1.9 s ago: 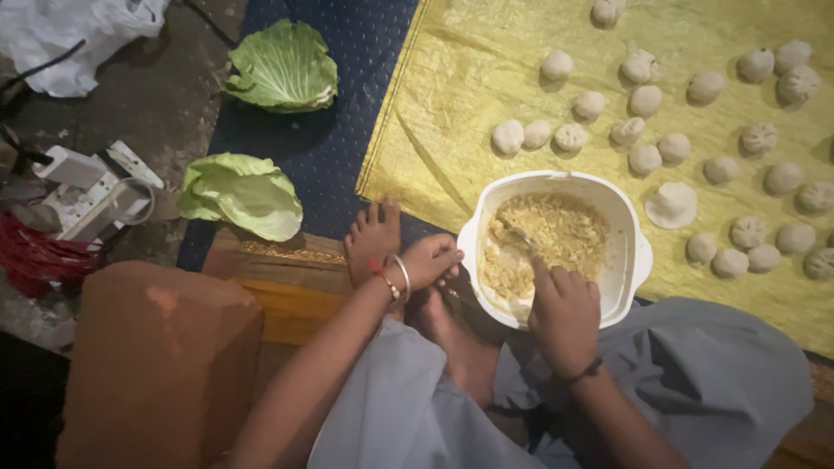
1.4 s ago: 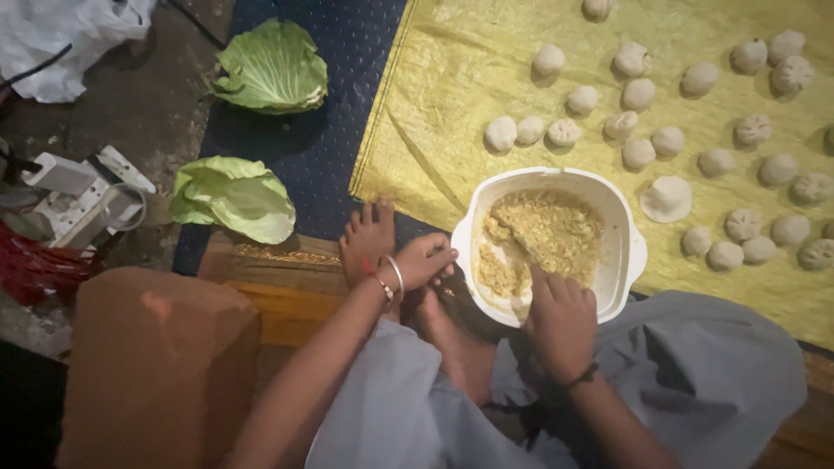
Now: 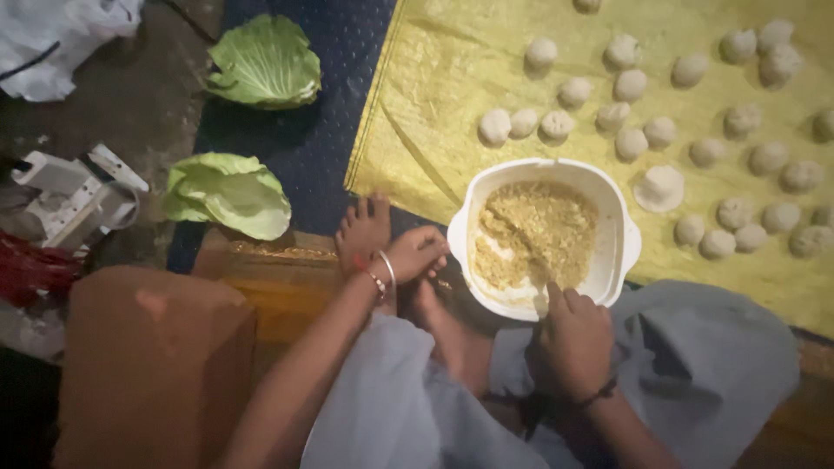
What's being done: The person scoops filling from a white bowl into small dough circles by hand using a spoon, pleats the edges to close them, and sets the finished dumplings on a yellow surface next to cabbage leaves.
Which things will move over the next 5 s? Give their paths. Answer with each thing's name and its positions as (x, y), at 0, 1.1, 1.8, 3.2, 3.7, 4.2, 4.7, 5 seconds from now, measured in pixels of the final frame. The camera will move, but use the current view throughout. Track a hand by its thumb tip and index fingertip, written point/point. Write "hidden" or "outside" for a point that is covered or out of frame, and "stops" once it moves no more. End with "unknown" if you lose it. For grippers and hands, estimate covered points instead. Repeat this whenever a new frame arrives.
metal spoon: (540, 266) (529, 253) (495, 225) (541, 274) (528, 259) (513, 255) (549, 260) (517, 225)
right hand: (550, 320)/(553, 283) (540, 312)/(535, 271) (505, 274)/(500, 239) (532, 312)/(536, 278) (524, 306)/(527, 269) (523, 290)/(519, 263) (554, 277)/(550, 260) (535, 264)/(523, 232)

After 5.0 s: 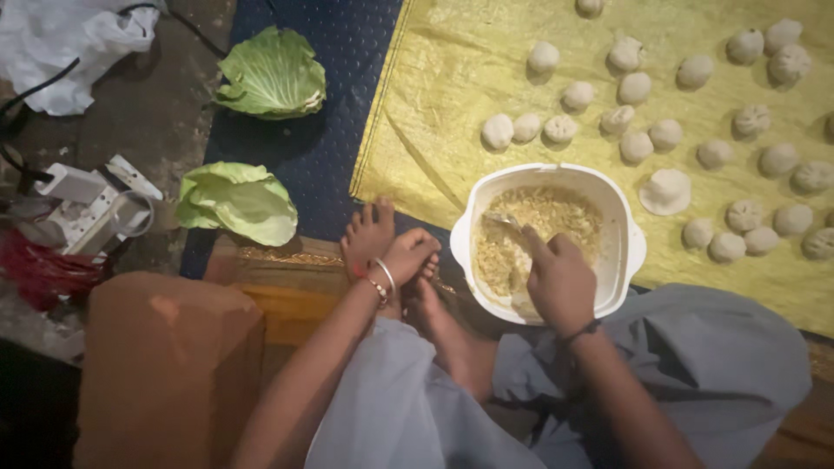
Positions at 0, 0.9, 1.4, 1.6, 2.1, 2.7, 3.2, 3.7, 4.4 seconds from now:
metal spoon: (512, 225) (566, 264) (605, 270) stops
round dough wrapper: (665, 191) (665, 191) (665, 191) (660, 188) (655, 187) (683, 199) (572, 259) (567, 258) (573, 272)
left hand: (437, 243)/(434, 249) (434, 243)/(431, 248) (431, 243)/(430, 248) (430, 241)/(429, 246) (430, 241)/(430, 245) (439, 232)/(432, 229) (561, 273)/(562, 216) (551, 277)/(566, 248) (548, 284)/(564, 246)
right hand: (539, 265)/(527, 233) (565, 316)/(558, 272) (692, 216)/(689, 205) (677, 184)/(685, 163) (658, 198)/(661, 159) (675, 204)/(690, 194) (588, 243)/(575, 236) (591, 241)/(573, 234) (600, 245)/(578, 234)

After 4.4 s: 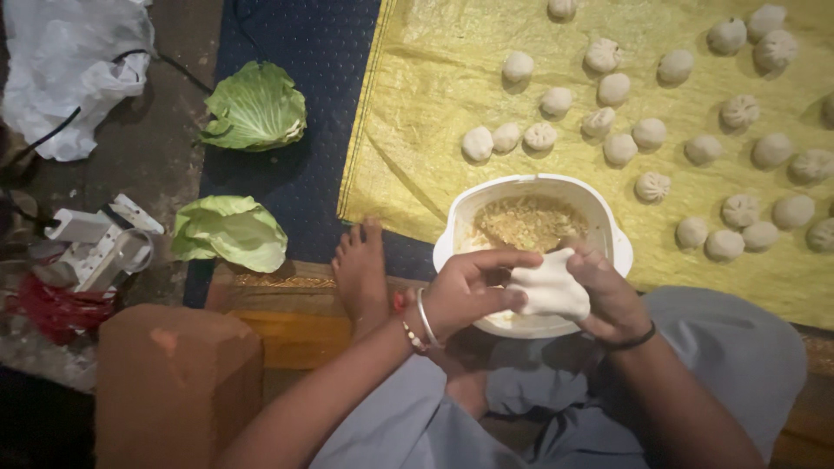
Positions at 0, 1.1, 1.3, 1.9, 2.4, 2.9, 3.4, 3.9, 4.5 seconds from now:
metal spoon: (554, 291) (554, 291) (554, 291) (548, 285) (536, 289) (501, 273) (518, 265) (492, 271) (502, 269)
round dough wrapper: (550, 285) (501, 302) (493, 283) (457, 264) (450, 261) (449, 260) (448, 257) (484, 253) (487, 240)
left hand: (521, 301)/(536, 261) (491, 256)/(535, 266) (479, 242)/(519, 254) (451, 246)/(466, 241) (446, 244)/(460, 239) (444, 243)/(456, 239) (444, 241)/(453, 233) (457, 225)/(487, 223) (447, 211)/(492, 207)
right hand: (579, 256)/(558, 245) (525, 270)/(511, 240) (545, 247)/(542, 225) (569, 291)/(570, 290) (557, 328)/(558, 309) (515, 280)/(521, 278) (536, 270)/(538, 271) (511, 281)/(520, 277) (521, 287)/(526, 281)

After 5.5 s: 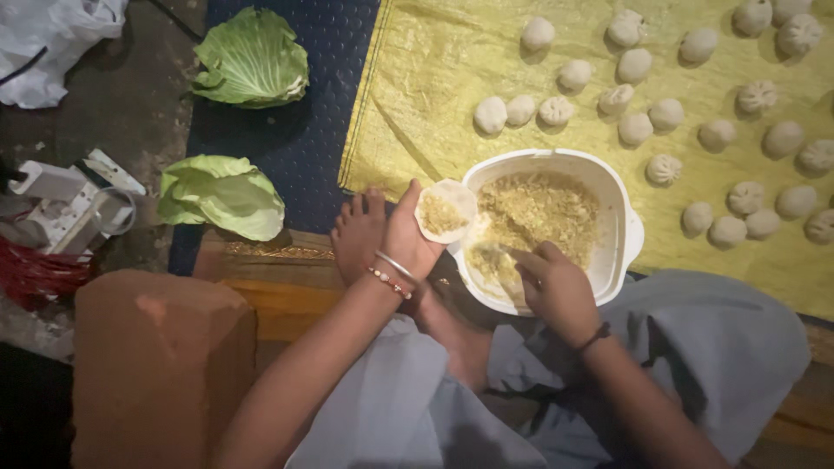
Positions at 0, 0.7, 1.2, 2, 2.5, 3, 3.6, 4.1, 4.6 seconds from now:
metal spoon: (511, 254) (523, 257) (508, 230) (504, 230) (577, 231) (513, 219) stops
round dough wrapper: (446, 211) (452, 225) (485, 227) (497, 212) (477, 216) (485, 249) (491, 261) stops
left hand: (414, 182)/(448, 182) (442, 200)/(462, 200) (459, 195)/(489, 193) (457, 184)/(496, 181) (431, 176)/(489, 179) (472, 211)/(505, 217) (490, 232)/(512, 237) (490, 230)/(512, 234) (490, 231)/(508, 230)
right hand: (520, 268)/(511, 248) (537, 268)/(528, 258) (522, 275)/(517, 237) (520, 287)/(510, 237) (578, 293)/(579, 247) (532, 252)/(524, 220) (524, 260)/(524, 241) (518, 256)/(524, 236) (521, 252)/(522, 239)

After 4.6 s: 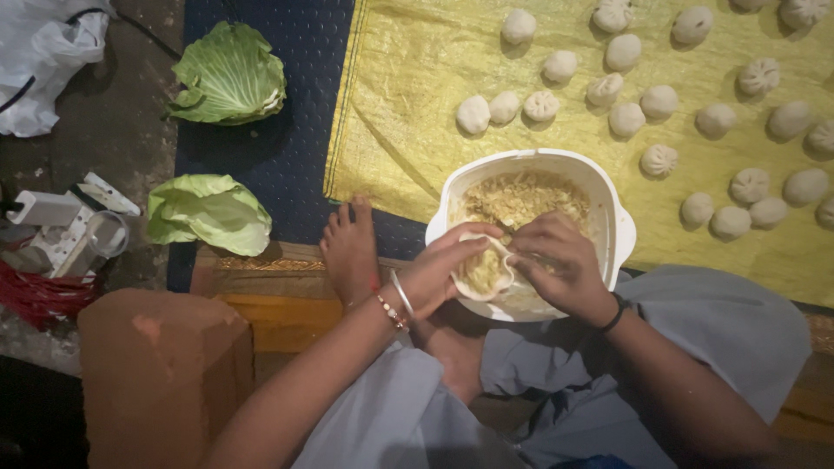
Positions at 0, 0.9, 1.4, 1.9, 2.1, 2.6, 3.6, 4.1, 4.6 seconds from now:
round dough wrapper: (482, 268) (480, 256) (481, 259) (486, 258) (477, 249) (493, 250) (494, 249) (499, 250) (501, 246)
left hand: (480, 241)/(499, 238) (490, 252)/(500, 238) (487, 256)/(489, 239) (483, 259)/(492, 244) (487, 251)/(488, 228) (486, 252)/(497, 231) (495, 248)/(504, 225) (485, 246)/(507, 227) (494, 242)/(507, 231)

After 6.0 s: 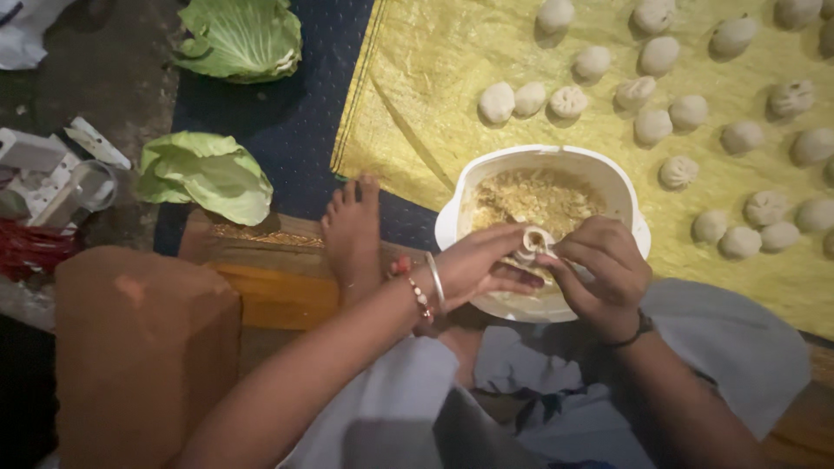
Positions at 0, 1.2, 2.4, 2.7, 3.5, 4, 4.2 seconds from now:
round dough wrapper: (534, 248) (526, 256) (526, 258) (512, 262) (506, 255) (514, 269) (510, 265)
left hand: (517, 233)/(538, 233) (533, 236)/(528, 253) (528, 230)/(544, 251) (507, 217)/(540, 247) (497, 213)/(526, 240) (518, 227)/(538, 237) (510, 219)/(530, 253)
right hand: (543, 258)/(560, 247) (523, 271)/(543, 260) (526, 260)/(552, 240) (530, 266)/(557, 207) (554, 256)/(560, 183) (516, 272)/(538, 196) (517, 268)/(545, 206)

